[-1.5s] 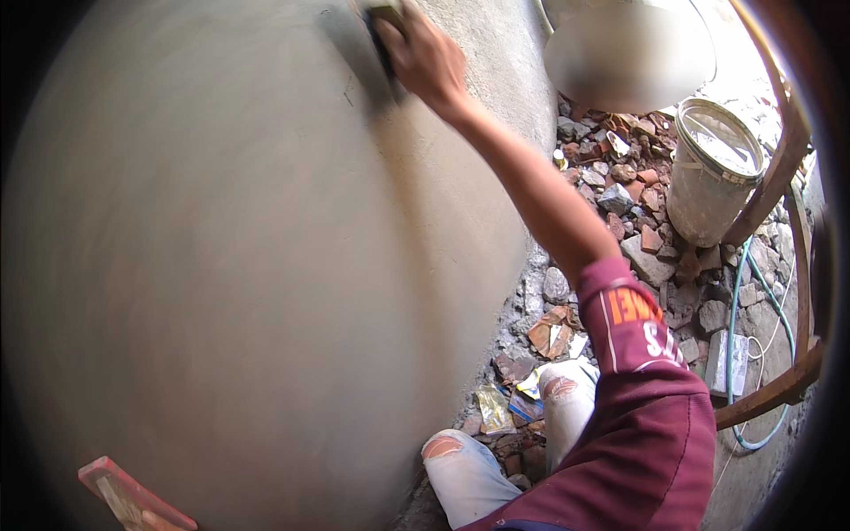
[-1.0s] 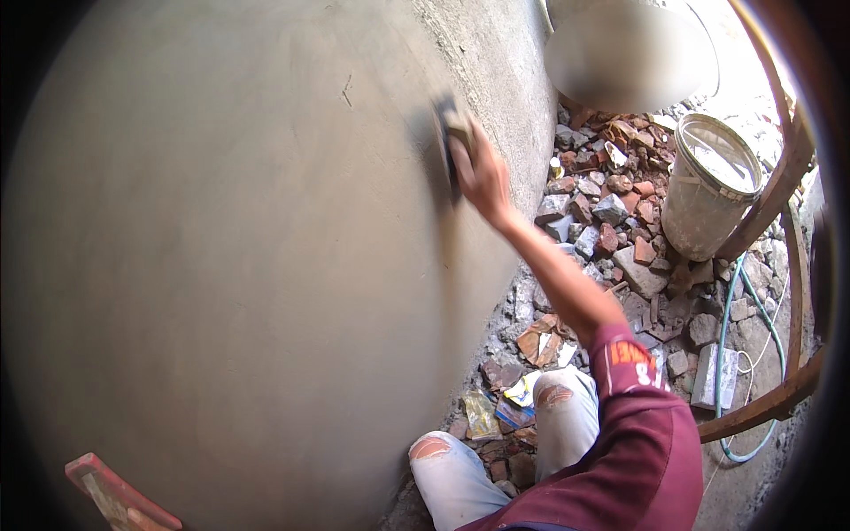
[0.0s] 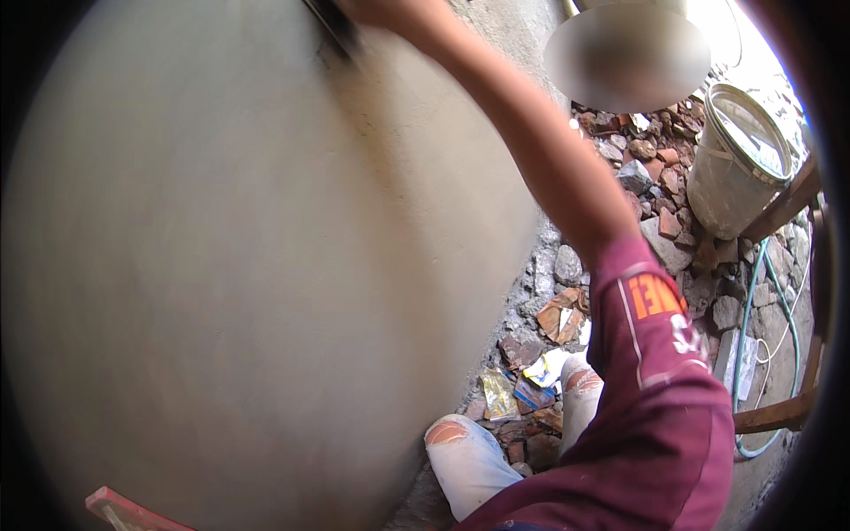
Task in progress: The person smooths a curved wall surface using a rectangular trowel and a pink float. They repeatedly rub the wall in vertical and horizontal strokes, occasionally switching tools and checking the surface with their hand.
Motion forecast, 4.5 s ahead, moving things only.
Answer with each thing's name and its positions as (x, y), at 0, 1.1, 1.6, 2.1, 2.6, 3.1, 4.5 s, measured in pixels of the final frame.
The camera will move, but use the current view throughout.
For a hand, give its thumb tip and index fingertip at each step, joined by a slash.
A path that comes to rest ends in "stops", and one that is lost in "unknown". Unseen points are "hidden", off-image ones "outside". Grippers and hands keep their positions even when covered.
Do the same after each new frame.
black rectangular trowel with wooden handle: (332, 20) (360, 13) (459, 113) (491, 209) outside (372, 35) (322, 55)
pink float: (130, 514) (113, 511) (117, 513) (118, 513) (138, 526) (139, 523) (90, 328)
left hand: outside outside (145, 529)/outside (151, 530)/outside (146, 528)/outside (144, 530)/outside (101, 348)/(63, 343)
right hand: (328, 12)/outside outside (465, 116)/(481, 82) (495, 208)/(507, 183) outside (375, 22)/(390, 0) (313, 35)/(333, 5)

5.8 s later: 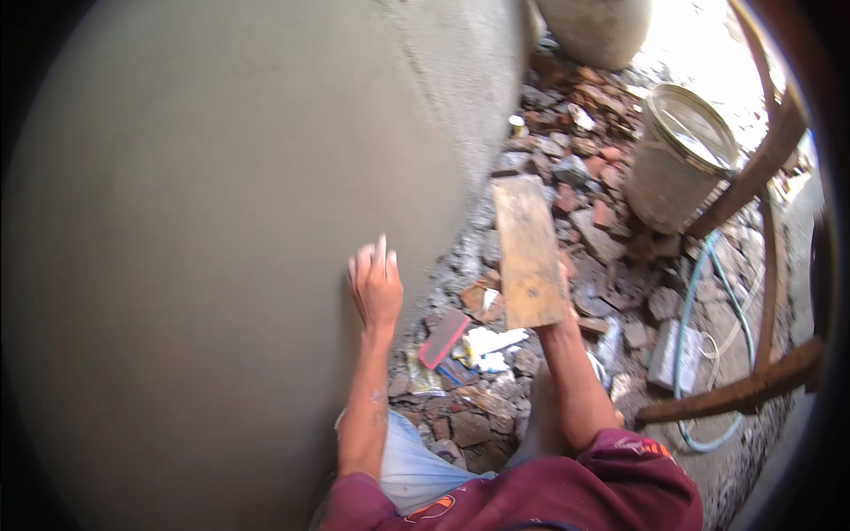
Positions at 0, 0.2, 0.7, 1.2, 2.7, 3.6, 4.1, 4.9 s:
black rectangular trowel with wooden handle: (529, 251) (514, 255) (508, 258) (509, 256) (505, 246) (235, 265) (279, 269) (342, 57)
left hand: (393, 255)/(383, 237) (306, 152)/(291, 118) (287, 104)/(275, 77) (292, 82)/(270, 76) (370, 225)/(373, 192) (407, 390)/(407, 369) (410, 388)/(409, 367) (413, 402)/(414, 384)
right hand: (536, 251)/(514, 246) (523, 253)/(501, 245) (519, 255)/(499, 247) (520, 253)/(501, 244) (518, 234)/(501, 226) (245, 266)/(247, 221) (284, 267)/(293, 222) (335, 38)/(360, 20)

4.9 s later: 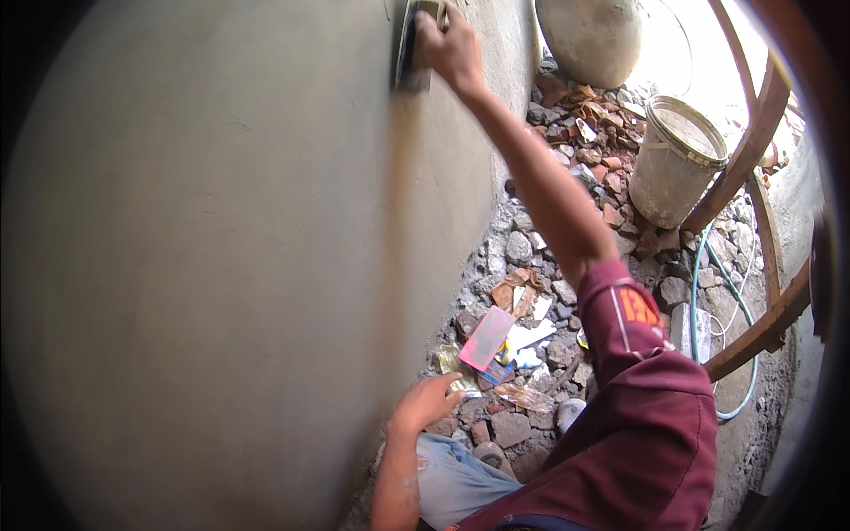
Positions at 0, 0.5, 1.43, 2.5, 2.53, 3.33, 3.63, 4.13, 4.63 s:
black rectangular trowel with wooden handle: (417, 37) (376, 149) (317, 305) (288, 134) (256, 216) (296, 387) (275, 102) (214, 154) (292, 132)
left hand: (463, 394)/(458, 378) (446, 402)/(441, 398) (437, 439)/(435, 433) (445, 478)/(446, 462) (443, 480)/(445, 464) (432, 520)/(442, 496) (417, 517)/(429, 489) (434, 530)/(452, 504) (431, 500)/(438, 480)
right hand: (420, 17)/(436, 9) (376, 146)/(394, 110) (325, 282)/(327, 241) (272, 99)/(293, 54) (263, 183)/(269, 125) (314, 392)/(282, 346) (268, 92)/(285, 53) (209, 127)/(230, 61) (306, 154)/(316, 85)

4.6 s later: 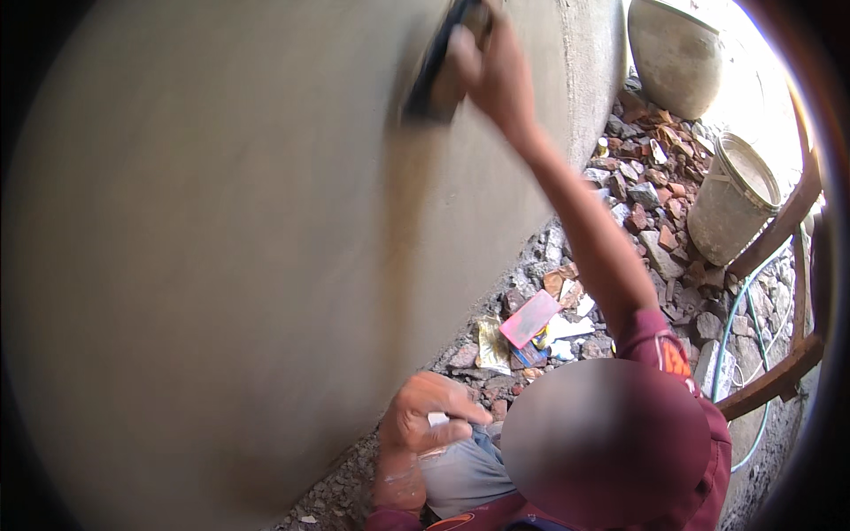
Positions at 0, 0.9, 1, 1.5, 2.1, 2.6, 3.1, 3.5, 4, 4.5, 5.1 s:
black rectangular trowel with wooden handle: (442, 60) (422, 241) (432, 302) (457, 205) (467, 213) (518, 132) (530, 92) (483, 222) (456, 248) (490, 191) (484, 216)
left hand: (467, 429)/(479, 412) (317, 156)/(283, 102) unknown
right hand: (451, 80)/(470, 31) (422, 235)/(436, 185) (431, 296)/(439, 252) (454, 192)/(472, 155) (469, 208)/(486, 173) (517, 129)/(533, 112) (538, 86)/(551, 79) (477, 218)/(503, 183) (454, 244)/(473, 201) (491, 184)/(512, 155) (481, 215)/(506, 182)

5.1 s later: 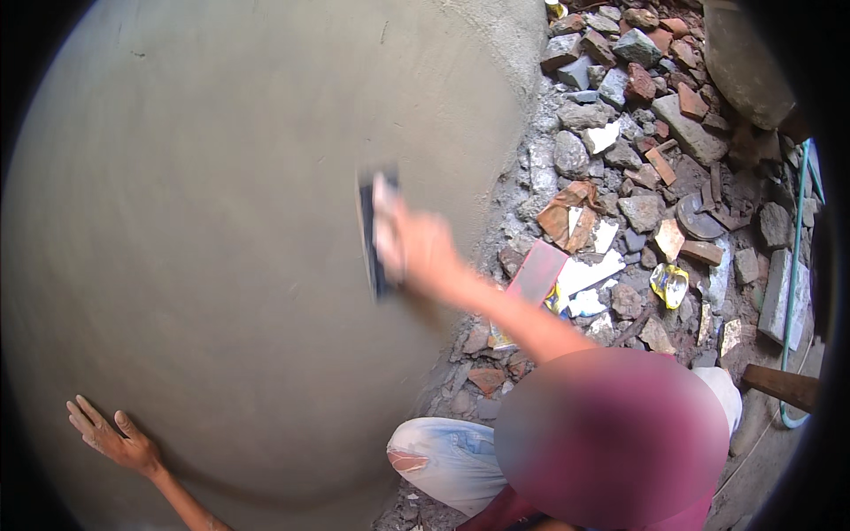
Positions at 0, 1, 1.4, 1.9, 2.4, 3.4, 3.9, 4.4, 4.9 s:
black rectangular trowel with wooden handle: (380, 232) (453, 130) (547, 236) (578, 226) (588, 232) (578, 222) (576, 225) (570, 244) (572, 249)
left hand: (119, 415)/(80, 397) (136, 391)/(90, 371) (392, 80)/(372, 38) (395, 70)/(370, 40) (416, 59)/(400, 34) (357, 76)/(346, 30) (370, 49)/(360, 6) (365, 88)/(355, 40) (430, 182)/(434, 134)
right hand: (383, 226)/(384, 174) (468, 124)/(497, 101) (571, 216)/(555, 200) (600, 217)/(578, 198) (605, 230)/(586, 206) (592, 221)/(575, 202) (579, 229)/(568, 209) (586, 246)/(561, 223) (584, 245)/(561, 223)

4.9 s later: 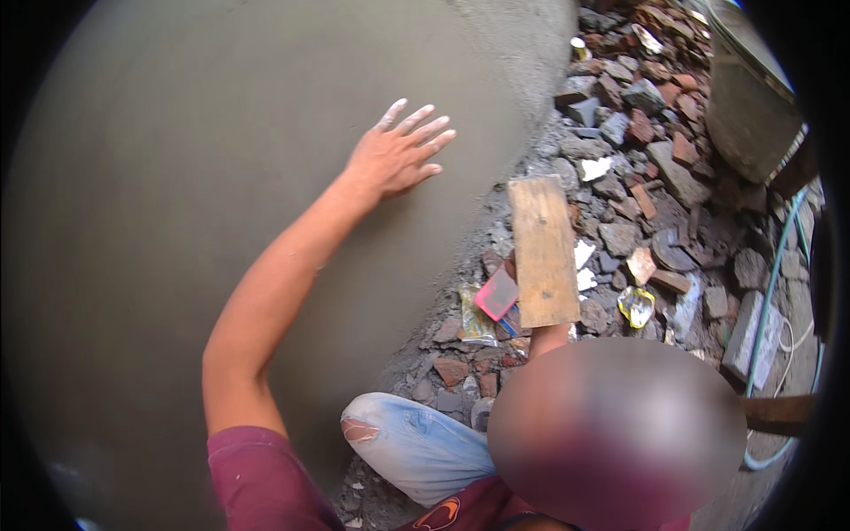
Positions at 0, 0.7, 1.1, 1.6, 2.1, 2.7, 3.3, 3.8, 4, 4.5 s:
black rectangular trowel with wooden handle: (543, 251) (361, 229) (328, 310) (304, 241) (298, 84) (222, 119) (252, 161) (305, 156) (327, 326) (327, 239)
left hand: (432, 170)/(443, 133) (333, 380)/(331, 339) (269, 360)/(240, 334) (209, 356)/(173, 350) (201, 388)/(181, 375) (198, 389)/(183, 382) (195, 417)/(176, 409) (199, 391)/(183, 382) (195, 398)/(176, 392) (198, 400)/(173, 397)
right hand: (554, 248)/(538, 228) (361, 219)/(392, 179) (328, 299)/(331, 263) (302, 237)/(310, 187) (285, 90)/(305, 44) (213, 120)/(219, 69) (244, 160)/(248, 103) (291, 148)/(301, 94) (332, 318)/(334, 276) (325, 235)/(331, 187)

